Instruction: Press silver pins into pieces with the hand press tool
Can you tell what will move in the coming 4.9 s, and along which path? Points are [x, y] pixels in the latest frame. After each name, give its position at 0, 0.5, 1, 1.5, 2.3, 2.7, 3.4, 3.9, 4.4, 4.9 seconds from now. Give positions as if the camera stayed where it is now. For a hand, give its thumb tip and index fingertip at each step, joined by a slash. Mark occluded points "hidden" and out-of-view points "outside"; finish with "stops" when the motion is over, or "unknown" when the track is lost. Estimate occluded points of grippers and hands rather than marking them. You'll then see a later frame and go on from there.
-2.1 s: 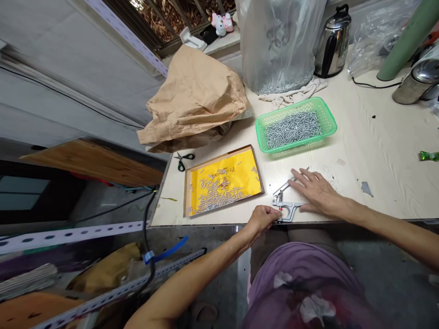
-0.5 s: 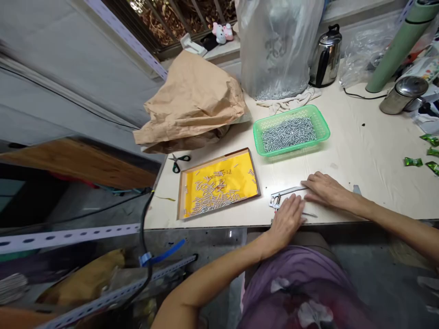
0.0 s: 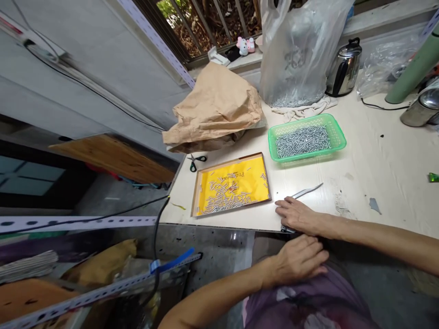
silver hand press pliers: [296, 201] [293, 209] [294, 211] [297, 213] [297, 213] [296, 213] [309, 211] [294, 206] [296, 207] [293, 205]
left hand: [318, 260]/[323, 246] [260, 174]/[261, 177] [270, 201]/[271, 199] [283, 221]/[282, 222] [285, 224]/[281, 226] [286, 223]/[281, 226] [306, 218]/[307, 205] [308, 221]/[311, 216] [302, 241]/[314, 235] [262, 185]/[266, 182]
right hand: [286, 222]/[286, 223] [293, 153]/[288, 151] [311, 219]/[309, 222] [323, 223]/[314, 228] [316, 222]/[310, 218] [311, 220]/[306, 193] [314, 215]/[312, 209] [317, 203]/[317, 200] [284, 220]/[287, 222] [282, 219]/[282, 218]

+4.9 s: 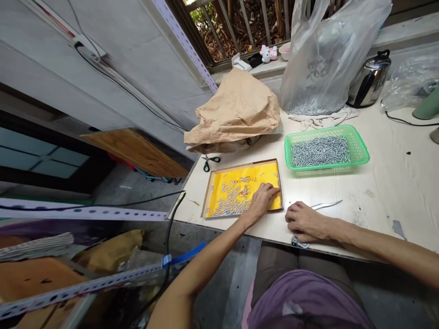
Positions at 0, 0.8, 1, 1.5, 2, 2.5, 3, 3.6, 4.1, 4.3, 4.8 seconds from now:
silver hand press pliers: [309, 219] [308, 228] [308, 228] [306, 224] [307, 225] [307, 226] [320, 226] [309, 219] [310, 220] [305, 222] [307, 229]
left hand: [275, 193]/[279, 191] [301, 232]/[296, 237] [299, 233]/[295, 237] [299, 233]/[294, 236] [298, 236]/[295, 239] [295, 233]/[292, 239] [317, 232]/[319, 211] [323, 238]/[326, 224] [336, 282]/[340, 263] [284, 233]/[290, 227] [259, 200]/[259, 205]
right hand: [295, 233]/[295, 232] [324, 239]/[323, 241] [332, 239]/[323, 241] [326, 234]/[318, 234] [320, 233]/[316, 223] [316, 231]/[316, 215] [325, 232]/[324, 215] [328, 227]/[327, 215] [299, 228]/[300, 230] [289, 231]/[290, 233] [313, 168]/[308, 164]

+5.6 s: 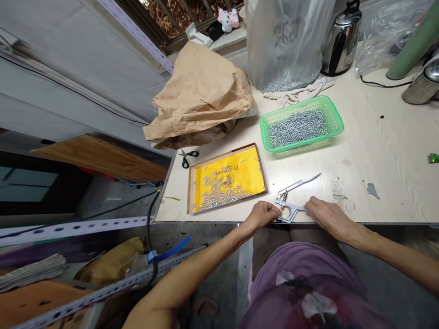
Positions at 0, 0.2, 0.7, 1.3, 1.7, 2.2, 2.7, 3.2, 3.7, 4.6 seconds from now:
silver hand press pliers: [292, 205] [292, 205] [292, 204] [305, 203] [307, 200] [291, 198] [293, 195] [289, 203] stops
left hand: [284, 211]/[277, 218] [284, 212]/[277, 218] [286, 212]/[278, 218] [304, 209]/[307, 189] [303, 203]/[301, 200] [318, 229]/[321, 212] [321, 237]/[320, 215] [272, 186]/[276, 181] [245, 165]/[247, 167] [285, 211]/[280, 217]
right hand: [312, 210]/[310, 215] [309, 211]/[306, 209] [305, 209]/[301, 183] [309, 208]/[306, 190] [311, 200]/[308, 202] [311, 180]/[311, 181] [277, 207]/[281, 210] [287, 132]/[278, 129] [305, 186]/[301, 191] [309, 210]/[306, 215]

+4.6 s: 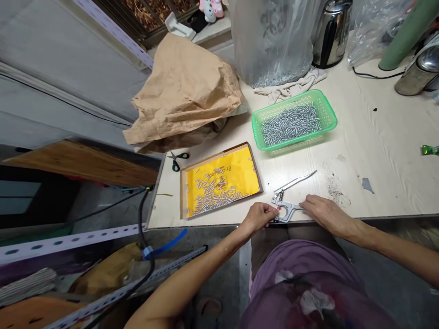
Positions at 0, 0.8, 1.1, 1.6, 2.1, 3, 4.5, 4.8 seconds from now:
silver hand press pliers: [288, 204] [289, 204] [292, 202] [304, 201] [294, 196] [283, 197] [287, 199] [287, 201]
left hand: [281, 211]/[277, 217] [280, 212]/[276, 219] [289, 209]/[287, 201] [299, 207]/[302, 192] [301, 211]/[306, 198] [307, 245]/[312, 233] [280, 208]/[275, 213] [283, 212]/[276, 217]
right hand: [305, 209]/[303, 213] [306, 207]/[300, 185] [308, 206]/[301, 192] [309, 205]/[306, 196] [309, 205]/[307, 191] [268, 209]/[271, 212] [311, 202]/[307, 207] [308, 204]/[305, 207]

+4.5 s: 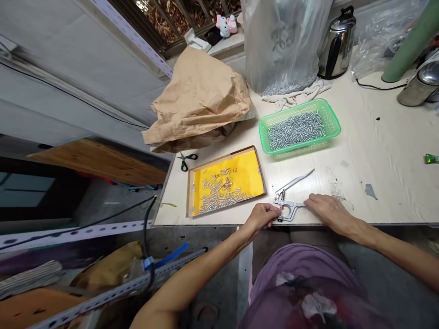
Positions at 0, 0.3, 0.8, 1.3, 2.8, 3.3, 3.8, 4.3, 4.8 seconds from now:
left hand: [283, 211]/[278, 215] [286, 215]/[279, 219] [286, 215]/[278, 221] [291, 210]/[289, 202] [321, 241]/[319, 213] [322, 244]/[318, 216] [253, 168]/[258, 163] [243, 173]/[250, 173] [252, 177]/[255, 180]
right hand: [314, 206]/[309, 211] [311, 208]/[308, 210] [301, 210]/[294, 181] [303, 207]/[298, 192] [303, 178]/[302, 178] [268, 208]/[273, 211] [288, 123]/[282, 116] [299, 148]/[293, 147] [284, 174]/[282, 176]

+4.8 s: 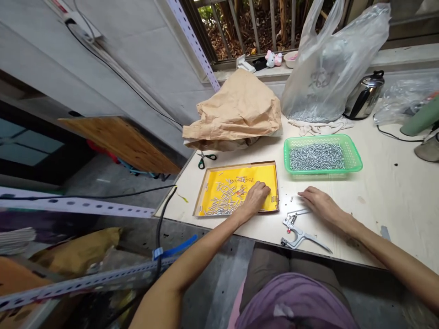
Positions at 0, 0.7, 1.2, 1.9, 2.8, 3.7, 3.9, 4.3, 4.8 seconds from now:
silver hand press pliers: [301, 231] [301, 231] [299, 229] [299, 231] [313, 231] [298, 224] [298, 221] stops
left hand: [267, 191]/[268, 195] [266, 208]/[266, 210] [288, 233]/[285, 239] [291, 236]/[283, 241] [313, 241]/[317, 215] [328, 260]/[328, 238] [330, 266]/[328, 242] [330, 267]/[330, 240] [313, 247]/[319, 229]
right hand: [302, 196]/[298, 198] [281, 193]/[276, 191] [311, 240]/[306, 234] [312, 240]/[310, 210] [317, 236]/[316, 216] [322, 213]/[320, 213] [320, 203]/[320, 207] [287, 195]/[287, 198] [285, 186]/[281, 186]

